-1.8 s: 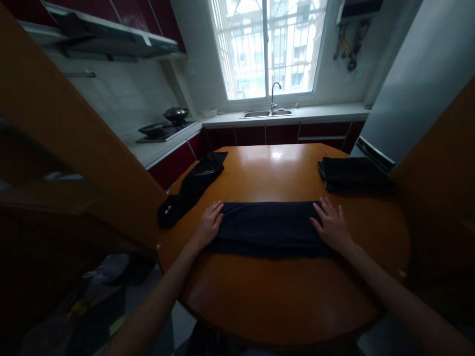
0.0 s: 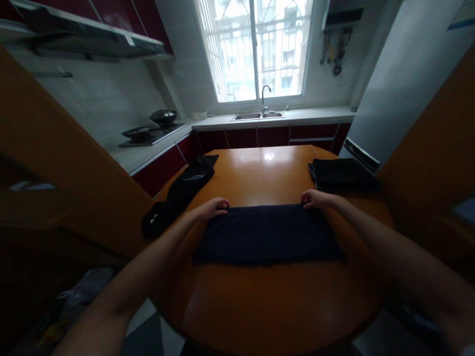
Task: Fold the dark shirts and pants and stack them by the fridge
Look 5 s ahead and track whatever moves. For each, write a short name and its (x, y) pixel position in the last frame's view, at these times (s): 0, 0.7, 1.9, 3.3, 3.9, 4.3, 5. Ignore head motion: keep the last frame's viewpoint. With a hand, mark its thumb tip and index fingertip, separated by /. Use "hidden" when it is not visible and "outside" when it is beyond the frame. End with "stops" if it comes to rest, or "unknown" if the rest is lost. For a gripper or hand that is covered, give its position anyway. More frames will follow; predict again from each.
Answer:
navy blue pants: (267, 233) (262, 194) (266, 221) (266, 221) (266, 221) (264, 220) (251, 222)
left hand: (229, 214)/(229, 208) (216, 180)/(210, 177) (265, 208)/(269, 198) (280, 217)/(279, 206) unknown
right hand: (304, 210)/(302, 207) (303, 174)/(306, 173) (269, 207)/(267, 196) (302, 209)/(306, 199) (316, 205)/(320, 205) (311, 210)/(315, 211) unknown

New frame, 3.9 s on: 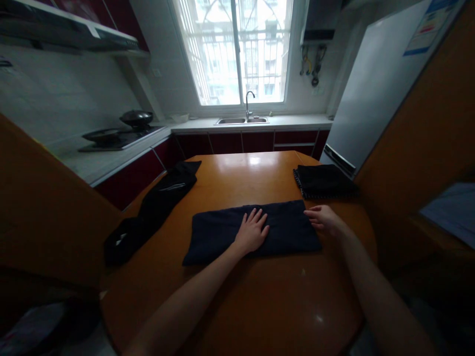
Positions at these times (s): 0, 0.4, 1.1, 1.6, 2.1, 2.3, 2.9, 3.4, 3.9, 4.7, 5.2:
navy blue pants: (252, 232) (252, 232) (238, 236) (227, 238) (226, 235) (226, 236) (227, 233) (219, 238) stops

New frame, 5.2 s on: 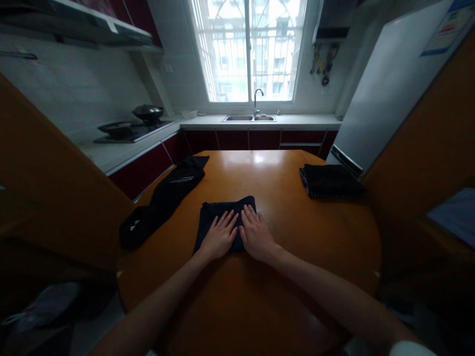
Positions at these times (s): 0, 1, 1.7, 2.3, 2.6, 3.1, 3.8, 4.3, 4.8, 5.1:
navy blue pants: (226, 224) (226, 224) (226, 224) (226, 224) (226, 224) (226, 224) (228, 226) (241, 219) (251, 230) (248, 228)
left hand: (236, 229)/(238, 216) (237, 224)/(234, 210) (223, 216)/(220, 205) (223, 216)/(220, 204) unknown
right hand: (242, 229)/(242, 212) (261, 196)/(261, 191) (260, 208)/(259, 199) (257, 243)/(242, 223) (256, 245)/(237, 232) (244, 262)/(240, 230) (253, 201)/(249, 199) (273, 222)/(273, 225) (267, 216)/(263, 216) (265, 206)/(267, 207)

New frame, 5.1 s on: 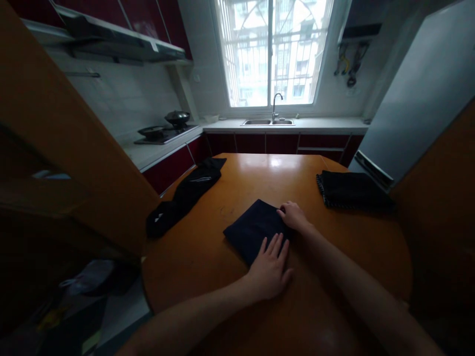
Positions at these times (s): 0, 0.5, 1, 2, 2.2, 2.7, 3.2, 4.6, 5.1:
navy blue pants: (258, 231) (270, 233) (271, 238) (283, 229) (295, 225) (361, 178) (357, 180) (348, 179) (355, 183)
left hand: (291, 268)/(288, 240) (270, 259)/(284, 247) (246, 213)/(248, 208) (266, 233)/(260, 212) (276, 227)/(269, 205) (335, 178)/(328, 158) (339, 176)/(329, 164) (333, 185)/(330, 174) (334, 218)/(342, 210)
right hand: (277, 211)/(279, 212) (291, 228)/(296, 230) (294, 229)/(297, 230) (305, 221)/(300, 217) (317, 213)/(311, 209) (380, 169)/(379, 170) (372, 174)/(372, 173) (365, 174)/(373, 172) (366, 194)/(379, 190)

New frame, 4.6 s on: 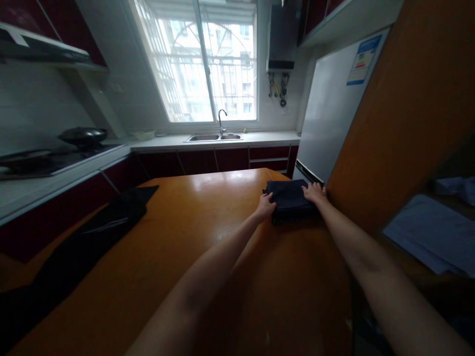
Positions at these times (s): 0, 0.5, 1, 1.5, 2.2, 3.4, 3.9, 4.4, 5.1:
black shirt with striped cuffs: (78, 247) (78, 247) (78, 247) (78, 247) (78, 247) (89, 257) (135, 255) (185, 264) (193, 276)
left hand: (278, 202)/(275, 190) (282, 243)/(288, 230) (217, 263)/(220, 248) (207, 275)/(212, 257) (207, 277)/(212, 259) (90, 280)/(98, 270) (175, 271)/(175, 267) (224, 319)/(222, 312) (177, 255)/(177, 244)
right hand: (303, 185)/(309, 182) (306, 206)/(316, 200) (226, 255)/(232, 238) (209, 277)/(211, 257) (212, 275)/(213, 256) (216, 275)/(217, 257) (220, 264)/(219, 257) (238, 240)/(235, 236) (220, 254)/(220, 244)

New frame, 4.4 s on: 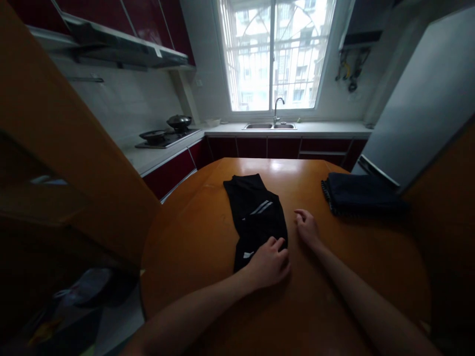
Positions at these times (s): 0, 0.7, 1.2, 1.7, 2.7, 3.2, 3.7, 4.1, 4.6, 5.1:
black shirt with striped cuffs: (257, 220) (261, 230) (264, 231) (264, 230) (227, 232) (227, 233) (249, 234) (271, 263) (273, 273) (266, 266)
left hand: (291, 265)/(287, 260) (247, 213)/(246, 206) (253, 200)/(255, 196) (259, 203)/(259, 203) (178, 211)/(179, 210) (211, 213)/(214, 208) (222, 216)/(221, 210) (241, 238)/(234, 227) (263, 203)/(259, 199) (229, 192)/(229, 195)
right hand: (299, 214)/(294, 211) (283, 221)/(280, 214) (284, 222)/(284, 214) (286, 220)/(284, 213) (284, 227)/(283, 223) (268, 212)/(268, 209) (318, 230)/(321, 231) (365, 272)/(364, 269) (298, 219)/(297, 220) (299, 214)/(298, 216)

